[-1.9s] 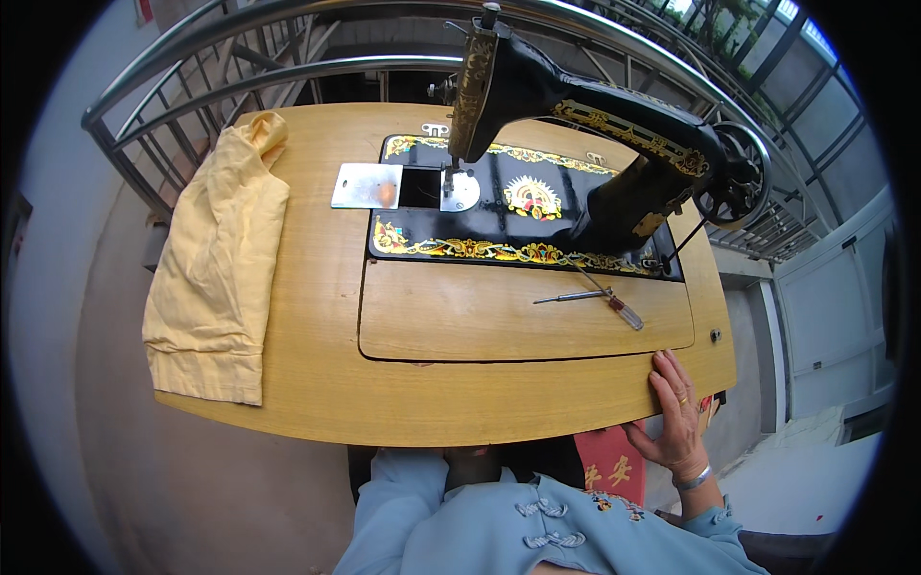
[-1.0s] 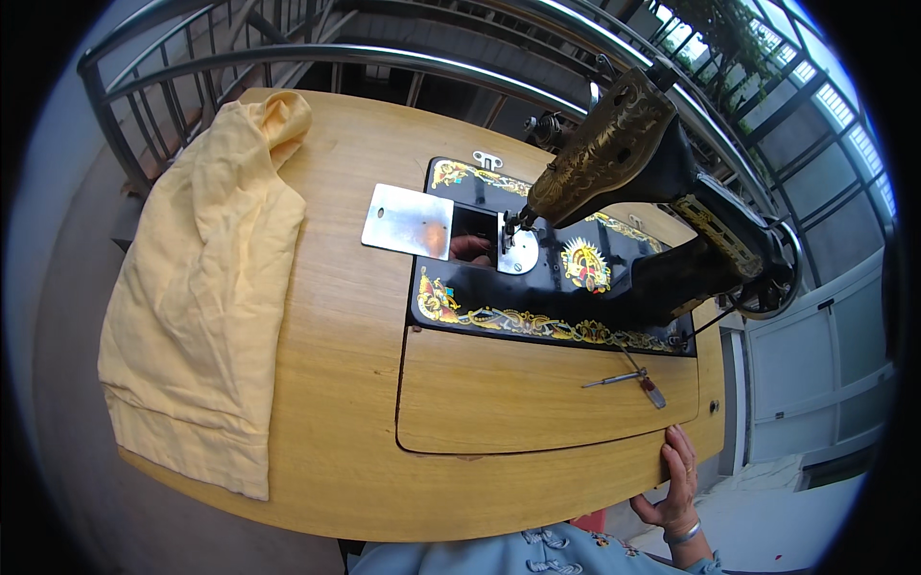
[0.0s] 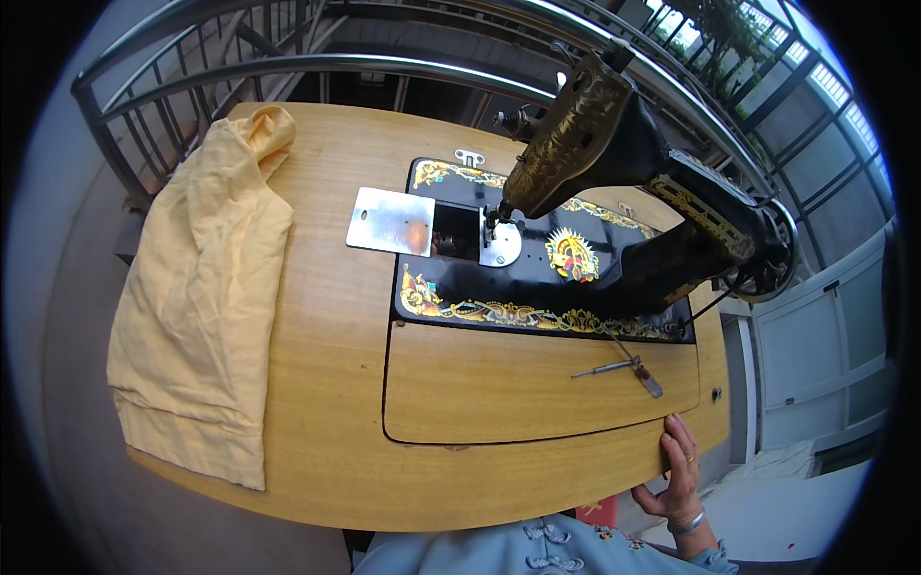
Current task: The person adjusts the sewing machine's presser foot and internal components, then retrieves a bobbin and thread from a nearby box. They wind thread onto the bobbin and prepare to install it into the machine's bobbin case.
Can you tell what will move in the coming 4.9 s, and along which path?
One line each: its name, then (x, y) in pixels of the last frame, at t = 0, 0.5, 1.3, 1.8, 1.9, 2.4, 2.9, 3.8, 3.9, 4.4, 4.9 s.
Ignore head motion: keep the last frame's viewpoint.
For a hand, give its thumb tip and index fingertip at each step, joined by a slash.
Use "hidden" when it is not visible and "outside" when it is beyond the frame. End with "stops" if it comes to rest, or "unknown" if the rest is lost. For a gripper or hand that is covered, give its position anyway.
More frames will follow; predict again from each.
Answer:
metal bobbin case: hidden hidden hidden (539, 526) (559, 520) (637, 519) (579, 479) (352, 421) (406, 452) hidden hidden
metal bobbin with tan thread: hidden hidden hidden (539, 526) (559, 520) (640, 511) (624, 480) (694, 437) (688, 441) (670, 452) (655, 462)
right hand: (637, 479)/(663, 437) (632, 475)/(659, 436) (628, 469)/(659, 434) (643, 489)/(677, 467) (637, 508)/(666, 489) (637, 526)/(626, 499) (636, 487)/(613, 473) (702, 444)/(688, 428) (693, 449)/(684, 430) (665, 464)/(677, 442) (653, 481)/(670, 456)

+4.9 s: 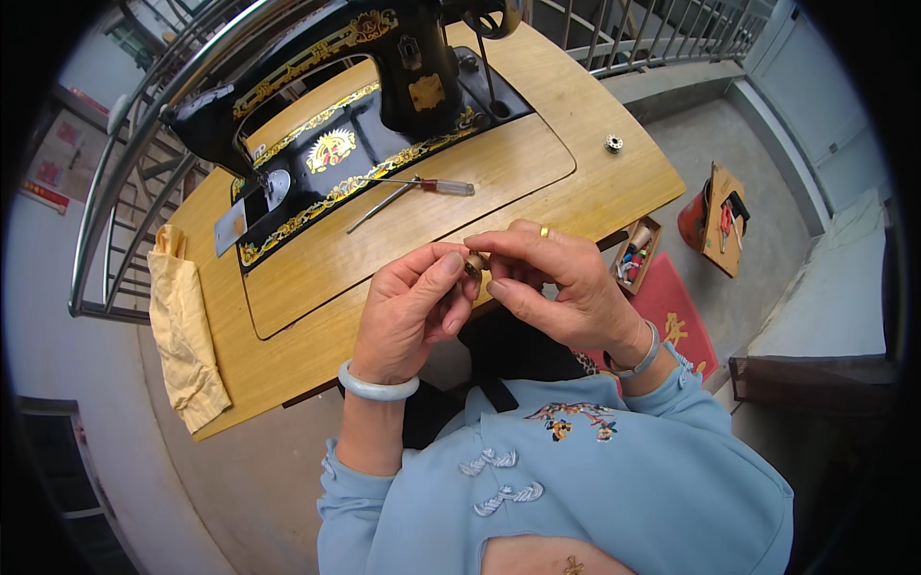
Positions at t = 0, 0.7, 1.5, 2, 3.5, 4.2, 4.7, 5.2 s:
metal bobbin case: hidden hidden (441, 280) (431, 270) (442, 296) (447, 298) (450, 299) hidden
metal bobbin with tan thread: (473, 264) (483, 240) (477, 223) (483, 220) (500, 263) (578, 185) stops
silver metal bobbin: (613, 144) (613, 144) (613, 144) (613, 144) (613, 144) (614, 151) (615, 156) (613, 163)
left hand: (446, 253)/(475, 253) (461, 260)/(485, 266) (484, 268)/(486, 269) (480, 257)/(481, 262) (484, 284)/(480, 280) (482, 281)/(480, 276) (482, 295)/(482, 293) (485, 290)/(487, 286)
right hand: (493, 287)/(480, 249) (493, 259)/(486, 228) (497, 240)/(482, 214) (499, 241)/(482, 218) (508, 279)/(495, 262) (592, 168)/(603, 152) (622, 168)/(610, 150) (621, 176)/(611, 153)

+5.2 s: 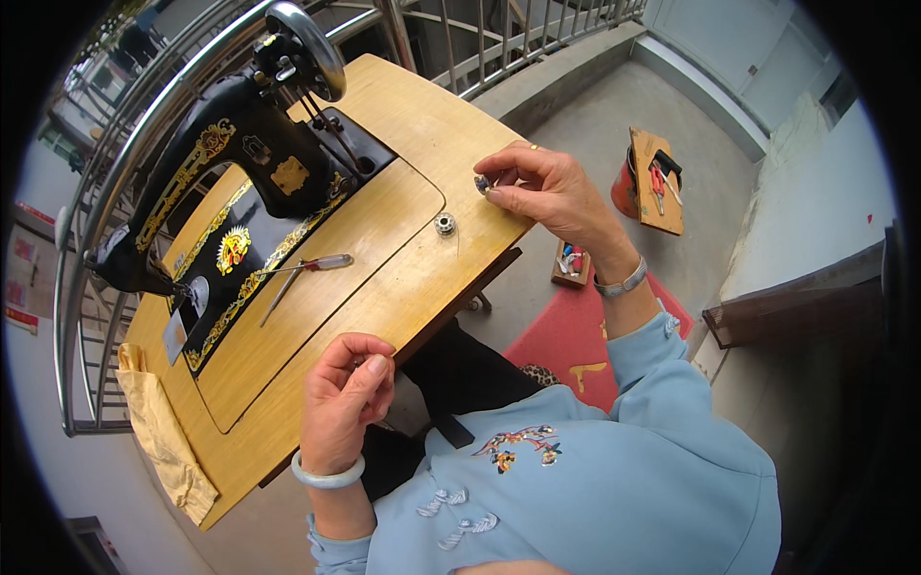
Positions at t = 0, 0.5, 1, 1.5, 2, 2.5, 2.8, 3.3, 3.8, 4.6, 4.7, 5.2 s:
silver metal bobbin: (482, 184) (620, 233) (578, 312) hidden hidden hidden hidden hidden hidden hidden hidden hidden
wooden box of sewing supplies: (571, 263) (571, 263) (571, 263) (604, 204) (592, 220) (575, 288) stops
cone of beige thread: (577, 226) (577, 226) (577, 226) (577, 226) (577, 226) (577, 226) (577, 226) (564, 288) hidden hidden hidden hidden
left hand: (377, 356)/(383, 349) (401, 296)/(410, 293) (442, 245)/(443, 237) (445, 268)/(409, 268) (427, 273)/(413, 242) (410, 273)/(414, 228) (387, 278)/(385, 232) (410, 241)/(415, 195) (419, 270)/(422, 226) (408, 280)/(392, 239) stops
right hand: (492, 195)/(479, 173) (631, 231)/(622, 228) (576, 298)/(577, 305) (567, 283)/(563, 292) (563, 289)/(560, 294) (562, 359)/(561, 368) (552, 344)/(556, 354) (549, 312)/(556, 319) (552, 302)/(558, 300) (547, 286)/(551, 286) stops

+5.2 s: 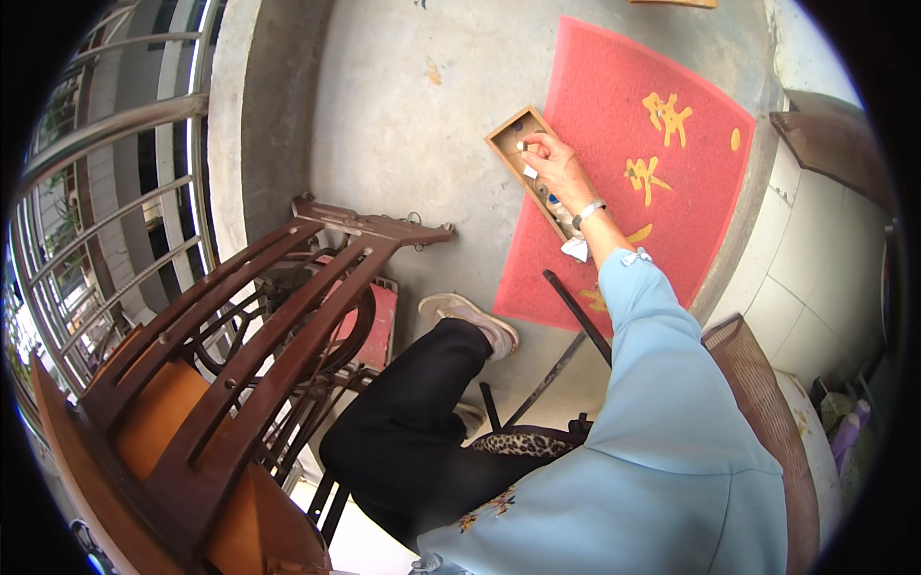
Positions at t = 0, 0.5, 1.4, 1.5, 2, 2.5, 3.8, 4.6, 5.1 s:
cone of beige thread: hidden (572, 224) (526, 159) stops
right hand: (521, 154)/(522, 144) (561, 203)/(574, 190) (559, 173)/(569, 170) (574, 192)/(579, 188) (549, 203)/(550, 194) (536, 191)/(547, 192) (561, 193)/(571, 186) (566, 182)/(569, 184) (568, 184)/(569, 186)

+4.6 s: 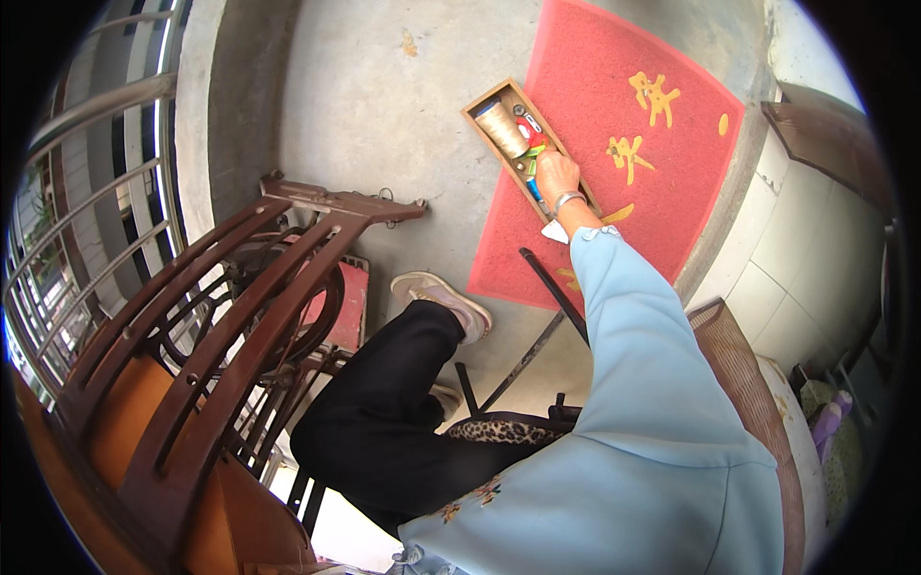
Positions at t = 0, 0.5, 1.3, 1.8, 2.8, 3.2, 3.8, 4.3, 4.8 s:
silver metal bobbin: hidden hidden hidden hidden hidden hidden (163, 564) outside outside
metal bobbin with dark thread: hidden hidden (547, 171) (538, 180) outside outside outside outside outside
right hand: (545, 158)/(548, 161) (547, 160)/(548, 163) (553, 172)/(554, 171) (539, 177)/(535, 178) outside outside outside/(134, 561) outside outside

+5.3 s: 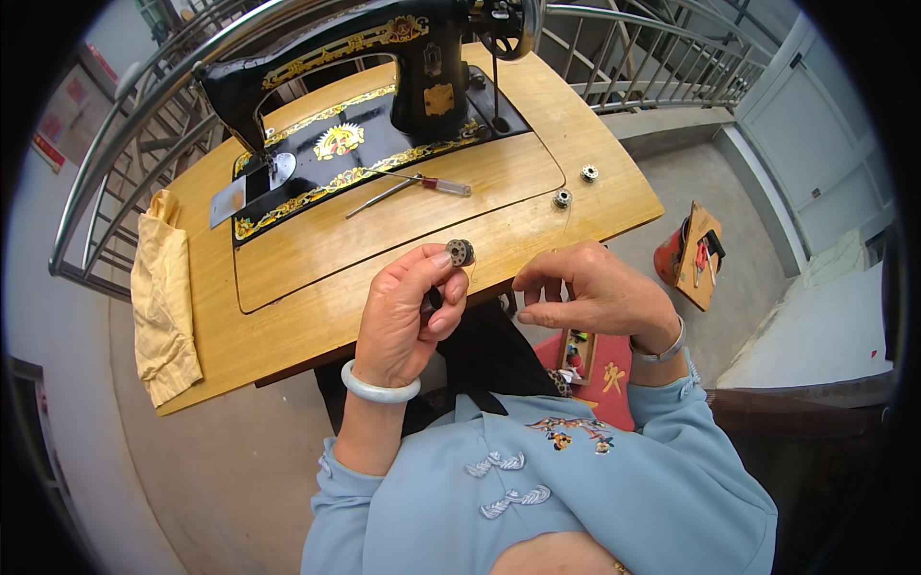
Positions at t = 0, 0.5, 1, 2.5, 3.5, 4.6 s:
metal bobbin case: (433, 298) (443, 303) (438, 296) (442, 272) (420, 270) (388, 250)
metal bobbin with dark thread: (460, 253) (497, 257) (451, 290) (445, 272) (422, 270) (388, 251)
left hand: (444, 253)/(459, 262) (437, 249)/(479, 250) (415, 238)/(450, 226) (428, 267)/(449, 250) (397, 274)/(414, 241) (362, 259)/(389, 227)
right hand: (527, 315)/(520, 291) (503, 271)/(493, 246) (464, 307)/(457, 272) (463, 294)/(462, 235) (445, 284)/(443, 265) (408, 286)/(402, 266)

